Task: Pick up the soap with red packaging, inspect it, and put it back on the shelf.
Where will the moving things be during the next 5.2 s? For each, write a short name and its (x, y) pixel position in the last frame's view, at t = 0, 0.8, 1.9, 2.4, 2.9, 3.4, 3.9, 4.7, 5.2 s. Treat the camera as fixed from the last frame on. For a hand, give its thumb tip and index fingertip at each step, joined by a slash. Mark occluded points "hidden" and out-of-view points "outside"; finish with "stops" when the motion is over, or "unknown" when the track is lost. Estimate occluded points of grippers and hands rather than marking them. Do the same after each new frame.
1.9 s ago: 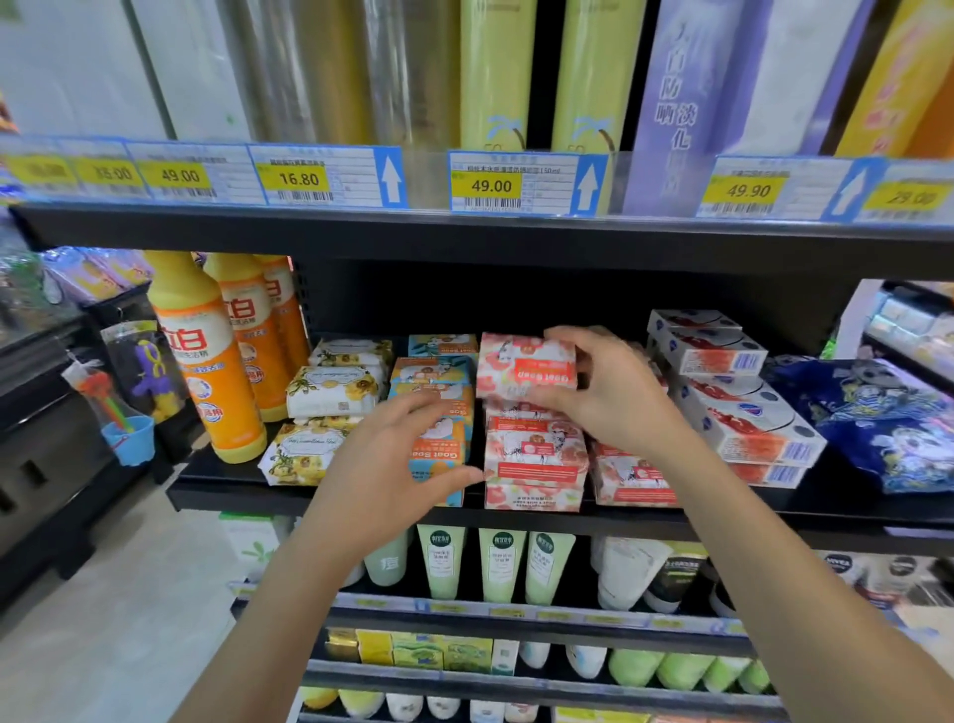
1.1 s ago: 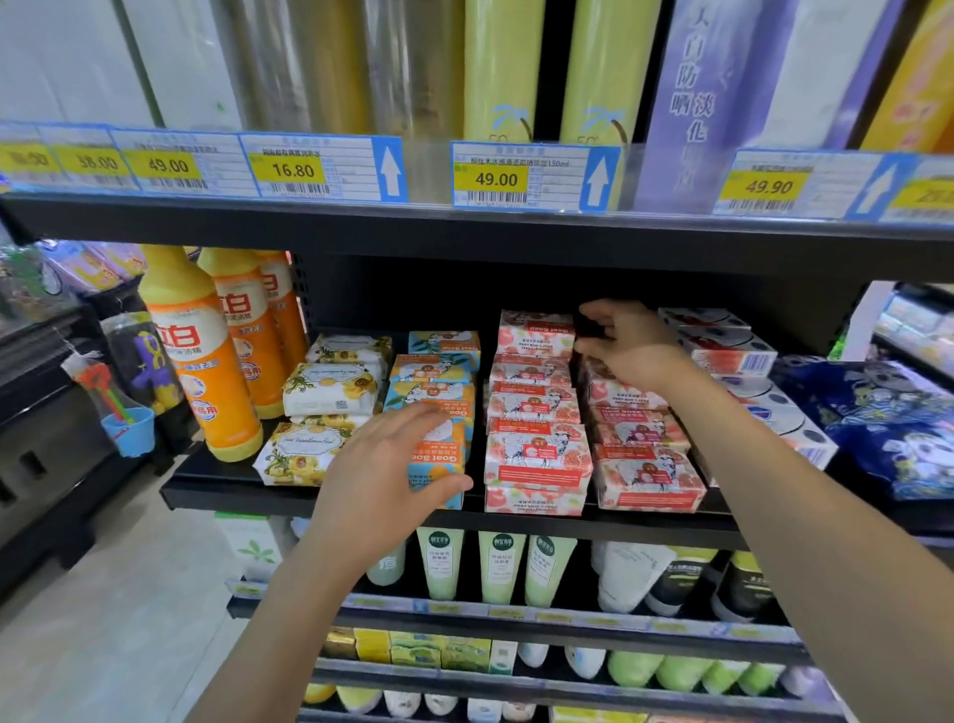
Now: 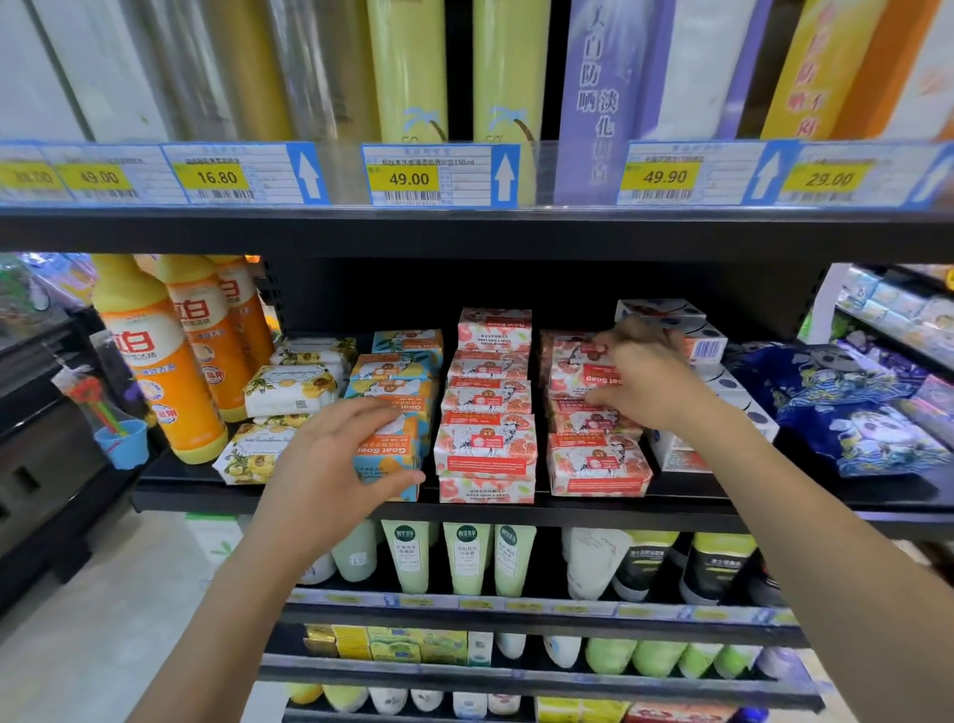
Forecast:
red and white soap box: (586, 367) (710, 421) (611, 383) (483, 347) (489, 339) stops
red and white soap box: (598, 465) (600, 465) (486, 437) (391, 437) (402, 427) (472, 380) (486, 374) stops
left hand: (435, 471)/(399, 414) (596, 490)/(559, 416) (476, 493)/(442, 399) (378, 488)/(343, 414) (389, 473)/(357, 399) (414, 464)/(380, 364) (397, 471)/(384, 402) (397, 471)/(382, 403) (396, 479)/(382, 410)
right hand: (585, 397)/(596, 341) (680, 458)/(714, 388) (594, 417)/(621, 349) (482, 365)/(496, 310) (433, 414)/(436, 343) (471, 413)/(495, 337) (488, 404)/(508, 345) (573, 459)/(581, 398) (573, 477)/(585, 407)

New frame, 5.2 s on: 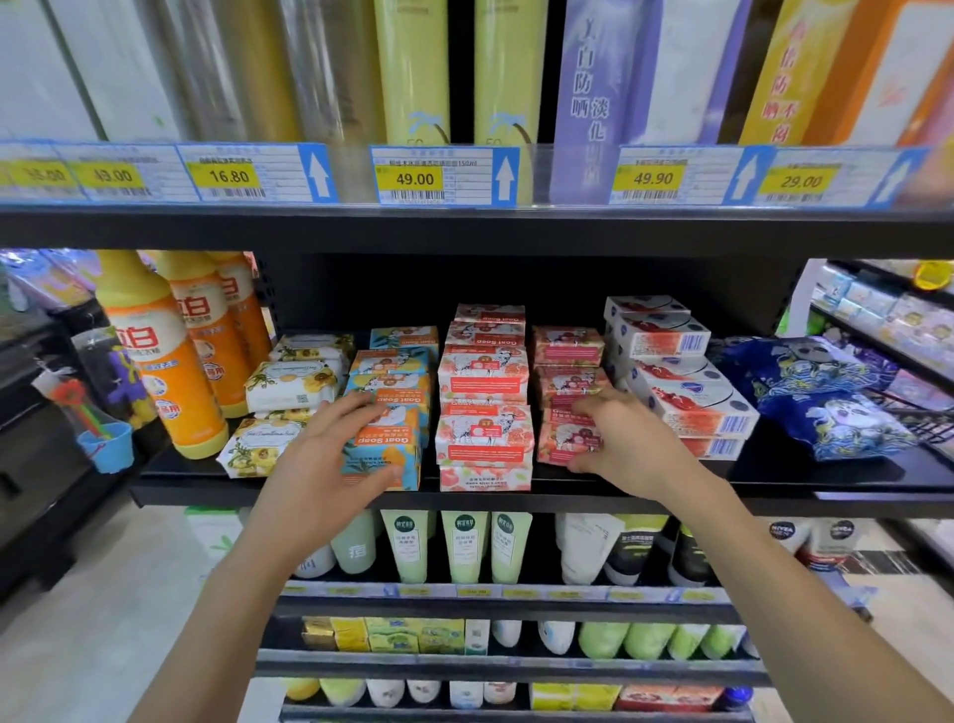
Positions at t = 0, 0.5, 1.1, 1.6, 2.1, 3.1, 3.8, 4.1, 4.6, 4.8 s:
pink rose goat soap box: (572, 435) (598, 488) (609, 526) (598, 522) (596, 521) (568, 537) (572, 538) (569, 544) (582, 524) (579, 522)
left hand: (398, 469)/(384, 402) (568, 523)/(538, 482) (584, 533)/(570, 503) (574, 537)/(558, 494) (560, 522)/(563, 519) (500, 529)/(529, 534) (533, 559)/(524, 513) (532, 567)/(523, 513) (517, 521)/(539, 542) (520, 525)/(532, 544)
right hand: (567, 465)/(577, 399) (594, 536)/(596, 449) (659, 540)/(659, 468) (637, 534)/(631, 490) (635, 561)/(639, 498) (583, 563)/(604, 496) (622, 546)/(613, 508) (613, 548)/(607, 509) (628, 553)/(628, 493) (622, 555)/(623, 491)

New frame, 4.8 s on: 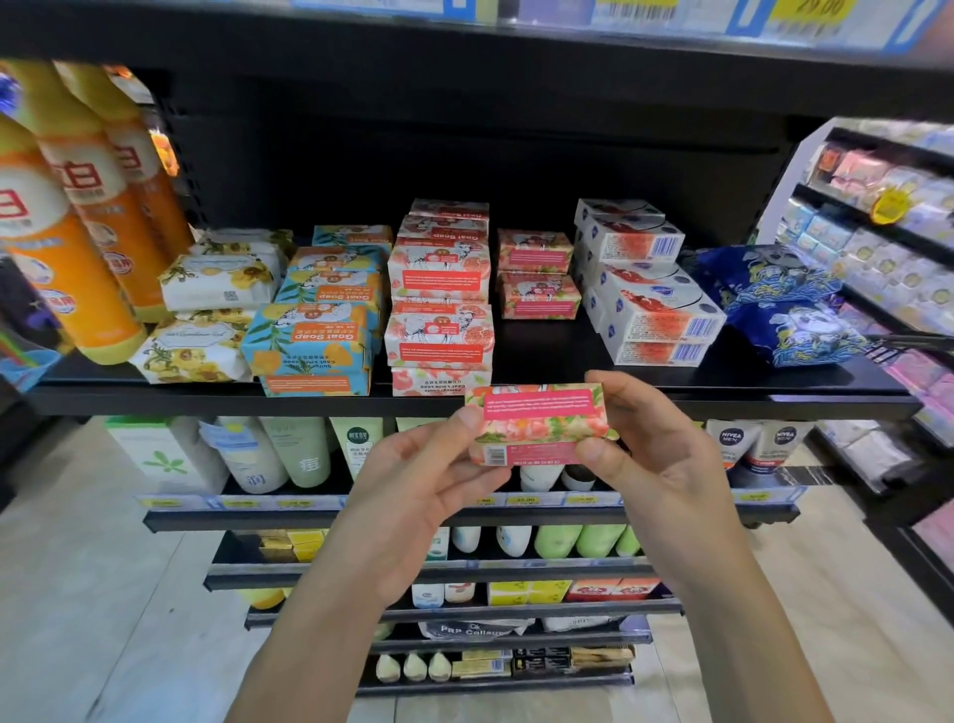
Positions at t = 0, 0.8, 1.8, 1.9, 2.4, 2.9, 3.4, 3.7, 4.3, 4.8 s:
pink rose goat soap box: (538, 422) (543, 435) (610, 377) (634, 353) (678, 250) (674, 248) (656, 265) stops
pink rose goat soap box: (534, 250) (534, 250) (534, 250) (534, 250) (534, 250) (534, 250) (534, 250) (529, 247) (605, 325) (528, 402)
left hand: (474, 417)/(488, 444) (492, 447)/(488, 398) (554, 383)/(549, 357) (578, 365)/(571, 334) (581, 396)/(577, 341) (568, 431)/(567, 382) (568, 427)/(566, 378) (569, 425)/(567, 374) (573, 383)/(537, 336) (498, 420)/(481, 384)
right hand: (582, 447)/(586, 385) (571, 438)/(565, 408) (586, 439)/(606, 346) (606, 416)/(629, 326) (652, 283)/(674, 227) (642, 276)/(653, 228) (548, 278)/(544, 232) (547, 271)/(546, 234) (618, 379)/(617, 286) (566, 425)/(578, 344)

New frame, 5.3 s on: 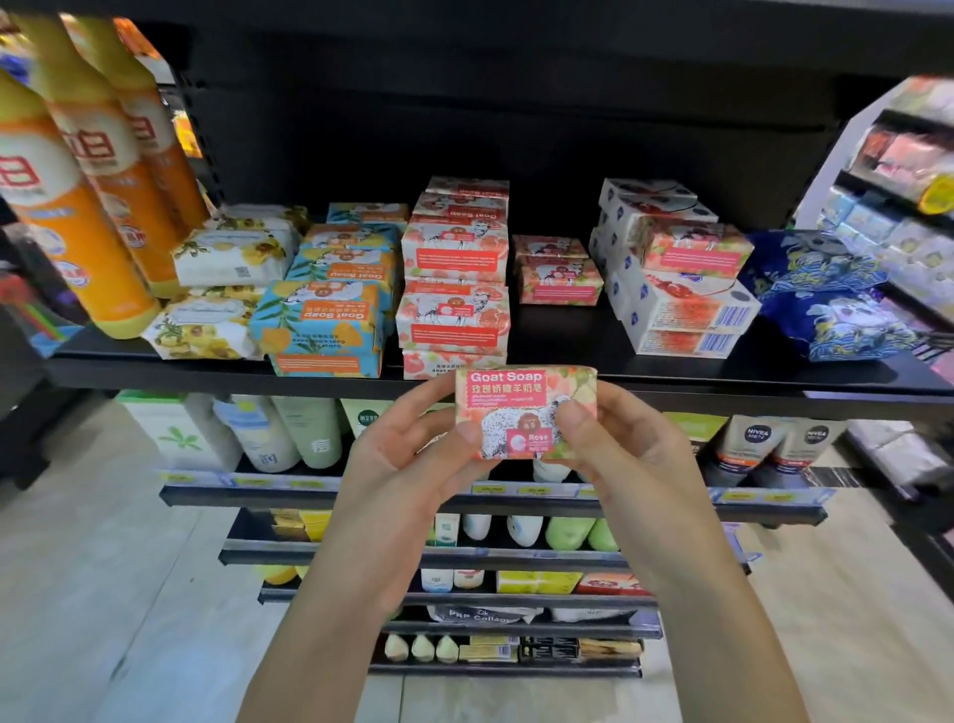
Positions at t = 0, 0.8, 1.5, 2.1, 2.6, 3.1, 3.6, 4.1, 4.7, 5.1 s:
pink rose goat soap box: (526, 411) (500, 416) (500, 431) (478, 426) (480, 438) (486, 439) (490, 442) (500, 443) (522, 426) (604, 396)
left hand: (492, 428)/(476, 379) (438, 413)/(469, 401) (437, 430)/(442, 380) (419, 421)/(445, 413) (428, 455)/(432, 408) (407, 433)/(439, 415) (431, 447)/(455, 430) (457, 441)/(453, 409) (456, 435)/(469, 407) (549, 411)/(538, 372)
right hand: (565, 415)/(552, 383) (560, 419)/(538, 379) (545, 425)/(529, 395) (523, 474)/(537, 369) (528, 437)/(518, 404) (526, 457)/(530, 389) (544, 424)/(527, 394) (543, 429)/(520, 424) (553, 472)/(570, 383) (601, 446)/(647, 341)

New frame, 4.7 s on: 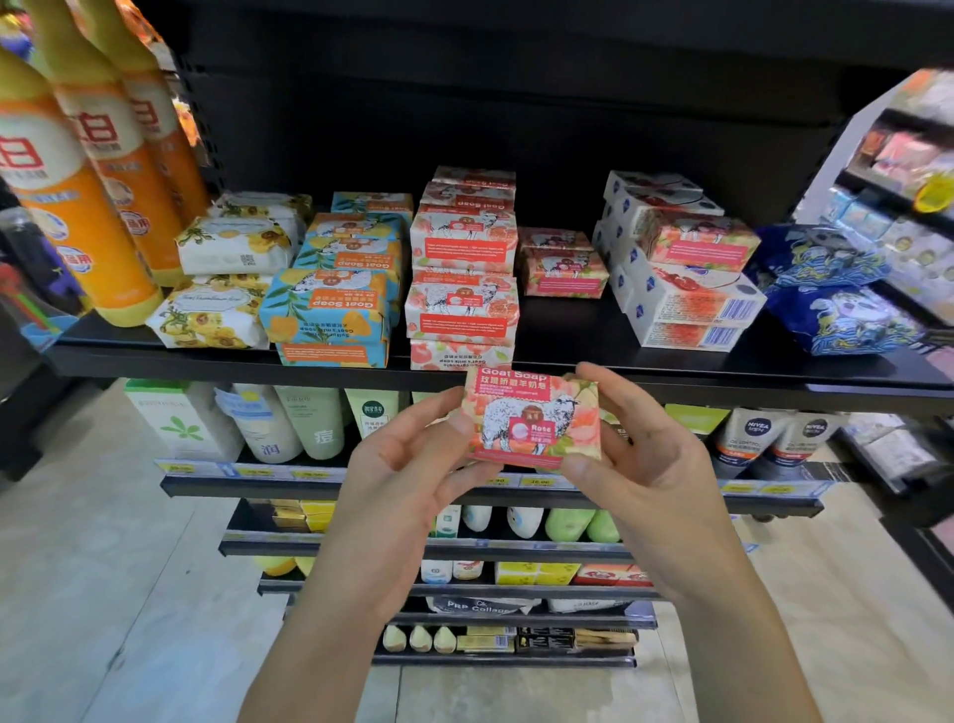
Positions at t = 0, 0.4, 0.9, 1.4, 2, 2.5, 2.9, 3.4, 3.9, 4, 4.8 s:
pink rose goat soap box: (532, 416) (612, 388) (722, 287) (719, 265) stops
pink rose goat soap box: (565, 273) (565, 273) (565, 273) (565, 273) (569, 271) (570, 301) (582, 329) (640, 374) (676, 385) (680, 386) (683, 398)
left hand: (466, 424)/(478, 397) (559, 401)/(546, 363) (647, 368)/(613, 318) (639, 383)/(605, 327) (603, 296)/(588, 255) (592, 331)/(588, 287) (609, 345)/(582, 283) (663, 411)/(654, 322) (705, 383)/(637, 318) (677, 386)/(640, 345) (677, 393)/(646, 367)
right hand: (563, 461)/(579, 374) (611, 436)/(656, 333) (712, 321)/(762, 256) (718, 281)/(768, 236) (698, 372)/(723, 345) (701, 373)/(722, 352) (705, 371)/(723, 352) (747, 373)/(723, 346) (737, 382)/(710, 356) (745, 384)/(715, 355) (740, 395)/(716, 360)

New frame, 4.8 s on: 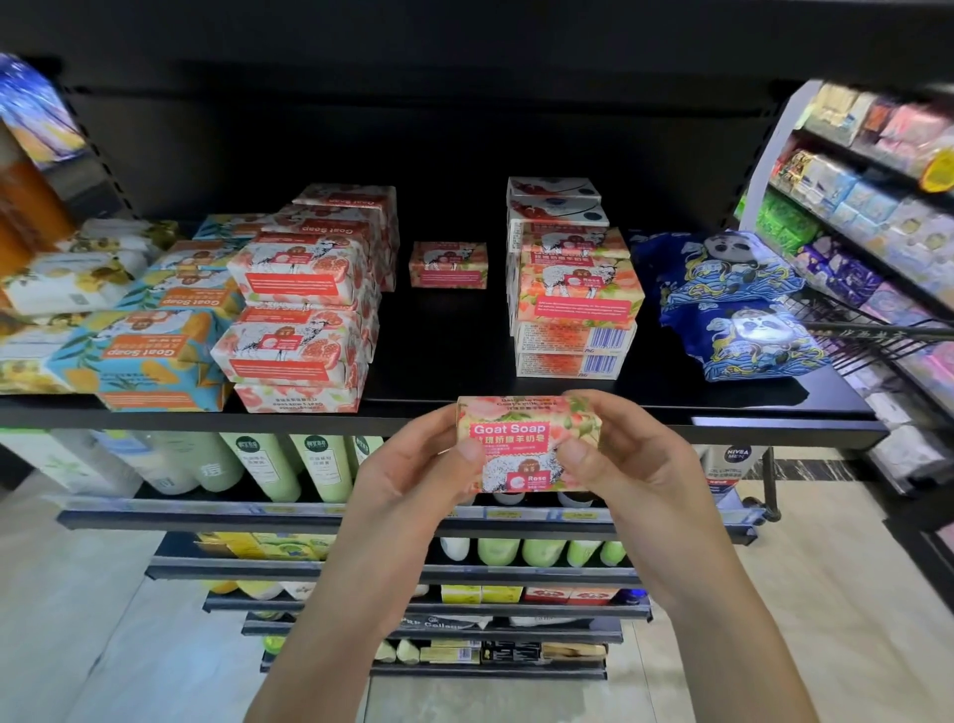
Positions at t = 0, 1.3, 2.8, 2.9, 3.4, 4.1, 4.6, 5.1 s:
left hand: (488, 448)/(483, 410) (488, 456)/(478, 407) (495, 454)/(482, 405) (496, 451)/(486, 404) (480, 433)/(504, 441) (487, 461)/(481, 414) (494, 436)/(476, 398) (474, 445)/(470, 400)
right hand: (566, 448)/(563, 400) (583, 448)/(556, 411) (578, 444)/(564, 399) (581, 448)/(567, 396) (569, 479)/(576, 411) (573, 452)/(557, 430) (554, 492)/(572, 413) (538, 488)/(572, 379)

